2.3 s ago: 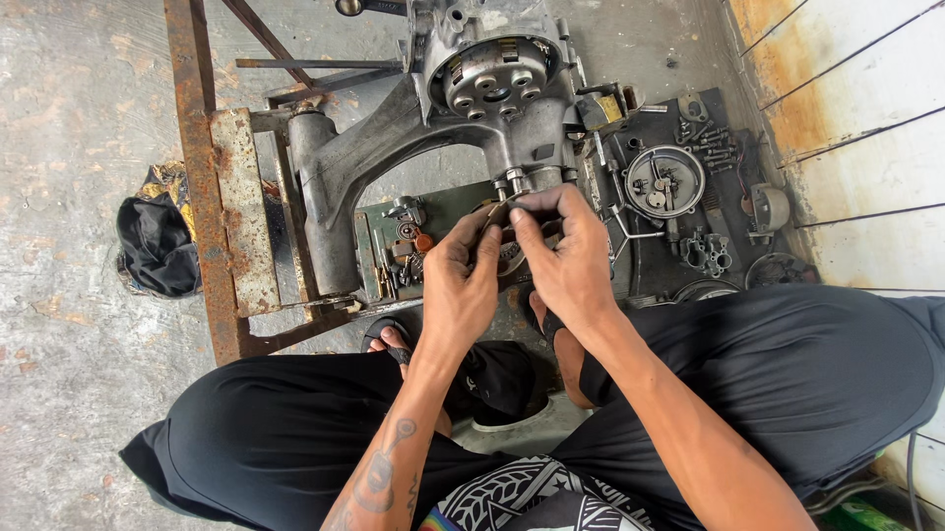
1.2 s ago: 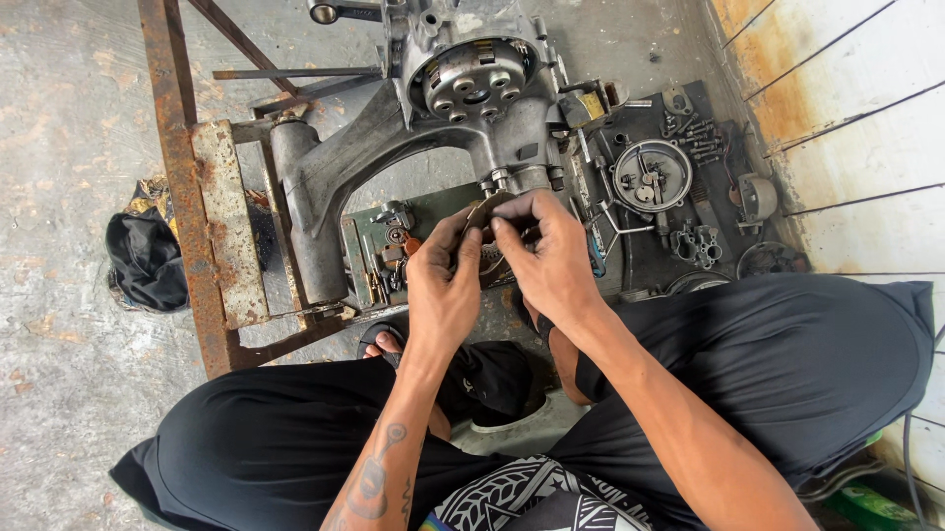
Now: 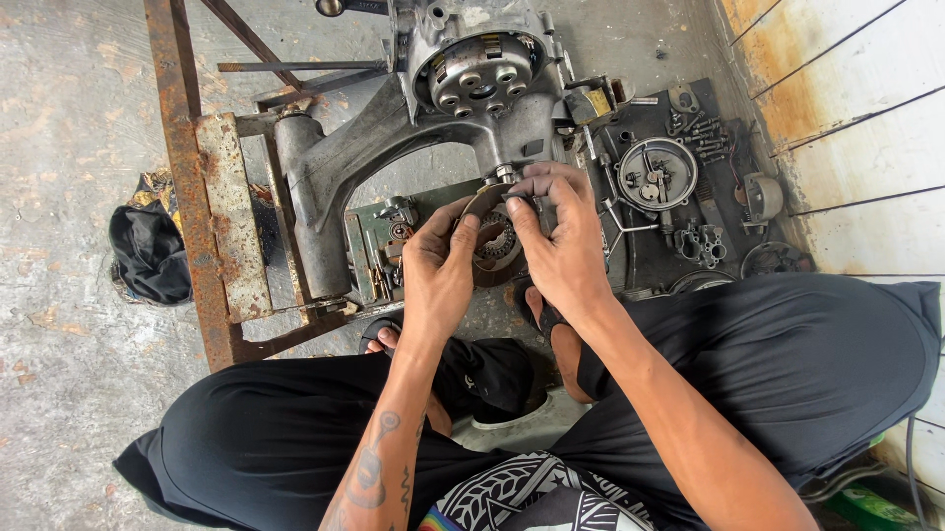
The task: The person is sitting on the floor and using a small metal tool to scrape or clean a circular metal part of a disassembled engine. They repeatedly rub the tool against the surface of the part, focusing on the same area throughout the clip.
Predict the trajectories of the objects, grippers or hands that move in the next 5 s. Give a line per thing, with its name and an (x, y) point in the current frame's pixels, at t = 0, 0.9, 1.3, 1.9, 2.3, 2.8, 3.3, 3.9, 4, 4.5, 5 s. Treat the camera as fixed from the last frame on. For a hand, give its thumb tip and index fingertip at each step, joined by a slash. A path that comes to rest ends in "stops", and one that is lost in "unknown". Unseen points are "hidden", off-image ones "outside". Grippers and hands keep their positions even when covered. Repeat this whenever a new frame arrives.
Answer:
left hand: (475, 213)/(488, 198) (492, 231)/(501, 205) (487, 227)/(499, 203) (466, 213)/(468, 208) (484, 219)/(494, 193) (491, 228)/(500, 200) (462, 234)/(467, 199) (491, 245)/(505, 204) (470, 238)/(482, 194) (478, 217)/(480, 190) (478, 216)/(489, 202)

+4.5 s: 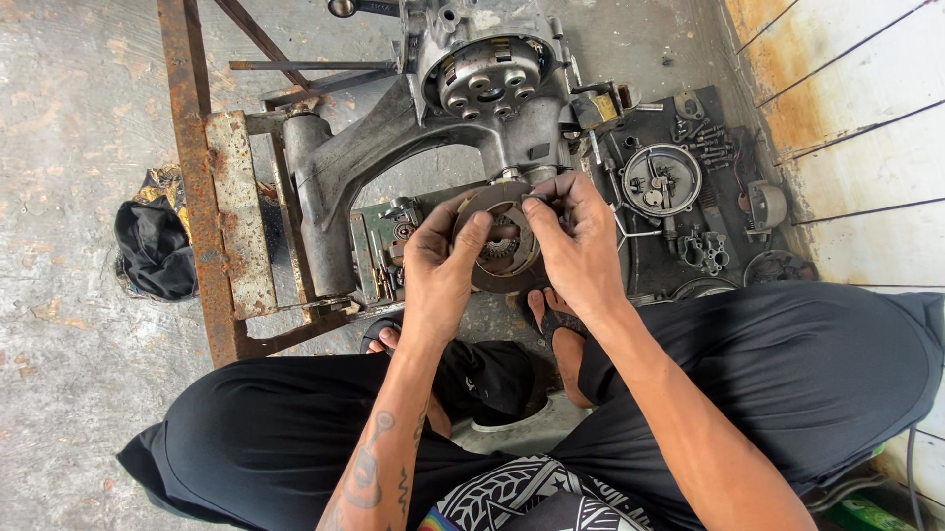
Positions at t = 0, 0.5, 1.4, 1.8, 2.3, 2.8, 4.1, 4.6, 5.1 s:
small dark abrasive scraper piece: (530, 198) (519, 196) (531, 191) (517, 196) (506, 217) (531, 190) (507, 215) (529, 198) (506, 207)
left hand: (485, 220)/(488, 193) (485, 219)/(497, 205) (473, 212)/(482, 208) (497, 227)/(508, 200) (487, 225)/(501, 198) (476, 242)/(479, 209) (473, 217)/(474, 199) (485, 223)/(490, 203) (487, 219)/(491, 200)
right hand: (529, 203)/(533, 199) (521, 199)/(526, 196) (534, 192)/(533, 194) (519, 202)/(522, 198) (508, 220)/(514, 218) (536, 195)/(533, 194) (510, 223)/(509, 218) (528, 201)/(526, 200) (510, 209)/(509, 204)

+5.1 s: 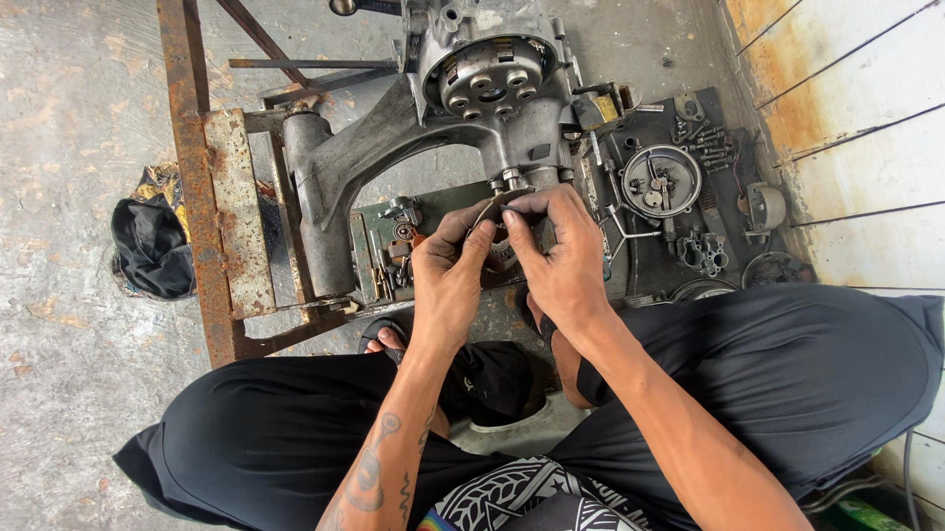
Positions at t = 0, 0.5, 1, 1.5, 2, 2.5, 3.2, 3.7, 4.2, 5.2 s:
small dark abrasive scraper piece: (506, 208) (504, 214) (524, 201) (510, 208) (524, 197) (523, 202) (549, 184) (577, 180) (533, 190) (530, 196)
left hand: (488, 220)/(492, 200) (484, 219)/(492, 201) (478, 219)/(485, 211) (491, 219)/(499, 201) (468, 221)/(482, 201) (485, 228)/(498, 211) (488, 222)/(492, 199) (506, 228)/(511, 210) (492, 222)/(502, 198) (500, 224)/(509, 205)
right hand: (511, 210)/(510, 205) (512, 215)/(510, 213) (524, 203)/(525, 201) (514, 210)/(514, 207) (528, 206)/(529, 204) (526, 207)/(528, 206) (557, 184)/(550, 186) (573, 181)/(572, 175) (532, 196)/(537, 190) (533, 200)/(530, 195)

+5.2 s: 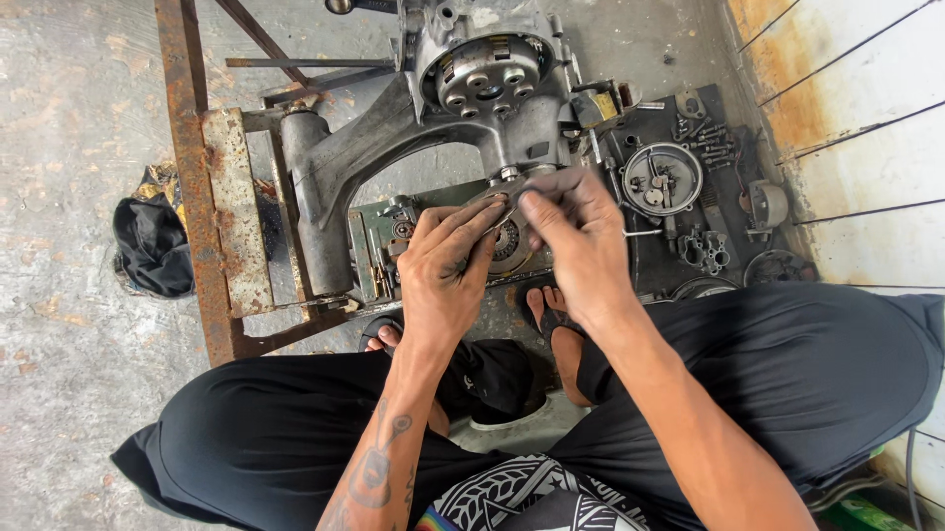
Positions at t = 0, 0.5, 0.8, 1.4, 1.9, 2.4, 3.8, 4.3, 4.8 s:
ring-shaped clutch friction plate: (498, 215) (496, 210) (498, 210) (496, 216) (490, 217) (495, 217) (506, 170) (477, 173) (448, 164)
small dark abrasive scraper piece: (527, 193) (517, 205) (520, 200) (515, 203) (533, 188) (534, 188) (553, 178) (523, 198) (518, 193)
left hand: (496, 221)/(505, 203) (496, 223)/(505, 204) (497, 222)/(506, 202) (497, 220)/(502, 201) (491, 222)/(492, 199) (500, 224)/(499, 201) (472, 236)/(409, 155) (464, 212)/(483, 193) (436, 200)/(454, 186)
right hand: (529, 197)/(527, 192) (517, 208)/(520, 203) (525, 202)/(529, 199) (514, 205)/(517, 202) (532, 193)/(534, 188) (529, 192)/(534, 193) (546, 177)/(538, 176) (524, 198)/(522, 195) (522, 194)/(527, 185)

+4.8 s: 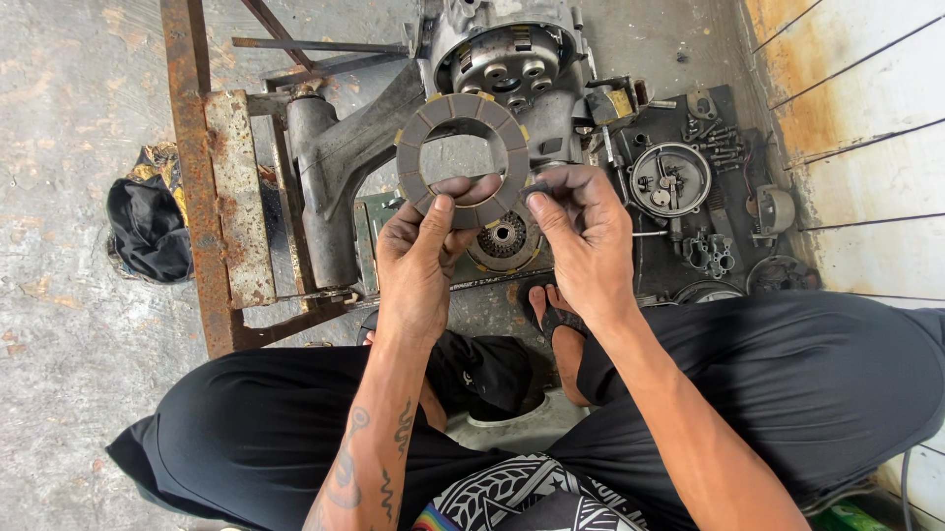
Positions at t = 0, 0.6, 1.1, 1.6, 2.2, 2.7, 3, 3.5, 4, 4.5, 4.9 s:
ring-shaped clutch friction plate: (462, 159) (466, 161) (462, 165) (457, 165) (454, 166) (459, 163) (463, 154) (487, 167) (459, 167) (460, 166) (463, 180)
small dark abrasive scraper piece: (533, 192) (533, 190) (522, 199) (507, 213) (507, 210) (508, 208) (519, 200) (546, 182) (539, 186) (530, 190) (502, 213)
left hand: (449, 196)/(467, 182) (453, 197)/(470, 188) (449, 199)/(466, 192) (450, 197)/(466, 187) (446, 198)/(465, 188) (451, 197)/(467, 188) (475, 202)/(485, 185) (510, 217)/(511, 205) (466, 203)/(463, 195) (465, 201)/(461, 195) (463, 209)/(461, 201)
right hand: (537, 193)/(543, 183) (536, 195)/(540, 190) (526, 203)/(524, 197) (513, 212)/(514, 206) (517, 209)/(516, 201) (511, 210)/(512, 202) (512, 201)/(516, 193) (551, 182)/(554, 178) (543, 185)/(547, 181) (535, 194)/(534, 189) (507, 214)/(510, 207)

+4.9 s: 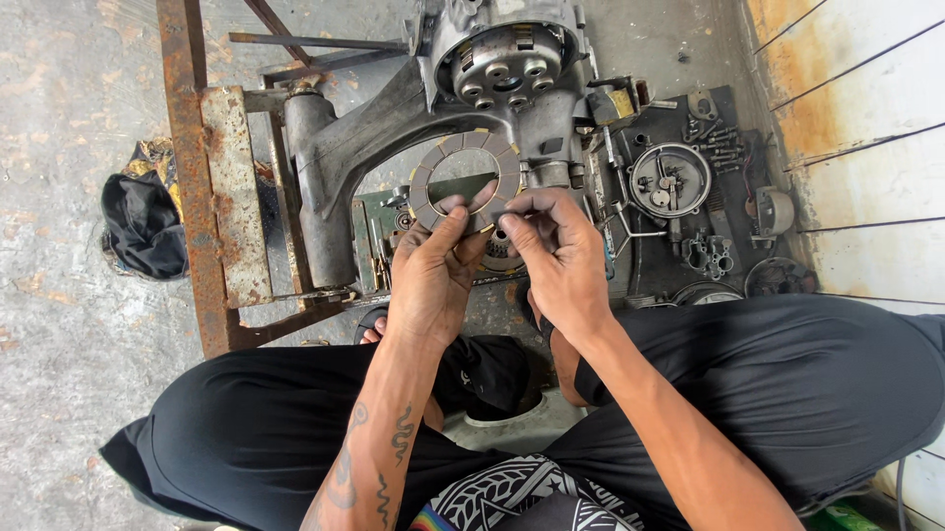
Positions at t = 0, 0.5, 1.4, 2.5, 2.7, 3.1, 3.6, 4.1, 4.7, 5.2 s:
ring-shaped clutch friction plate: (464, 181) (464, 182) (456, 178) (501, 177) (457, 159) (467, 165) (469, 172) (470, 175) (466, 171) (506, 195)
small dark abrasive scraper piece: (503, 215) (510, 210) (502, 217) (560, 179) (564, 180) (511, 210) (524, 199) (527, 192) (527, 199) (536, 191)
left hand: (464, 211)/(462, 202) (467, 210)/(463, 204) (460, 207)/(456, 202) (468, 202)/(482, 187) (430, 195)/(438, 187) (439, 198)/(448, 190) (443, 203)/(450, 199) (445, 206)/(450, 203) (451, 200)/(451, 192) (485, 219)/(395, 163)
right hand: (508, 216)/(512, 210) (516, 213)/(513, 205) (504, 217)/(505, 211) (565, 170)/(569, 173) (562, 184)/(562, 180) (518, 213)/(522, 207) (533, 205)/(529, 199) (537, 194)/(536, 191) (536, 205)/(531, 198) (532, 194)/(532, 191)

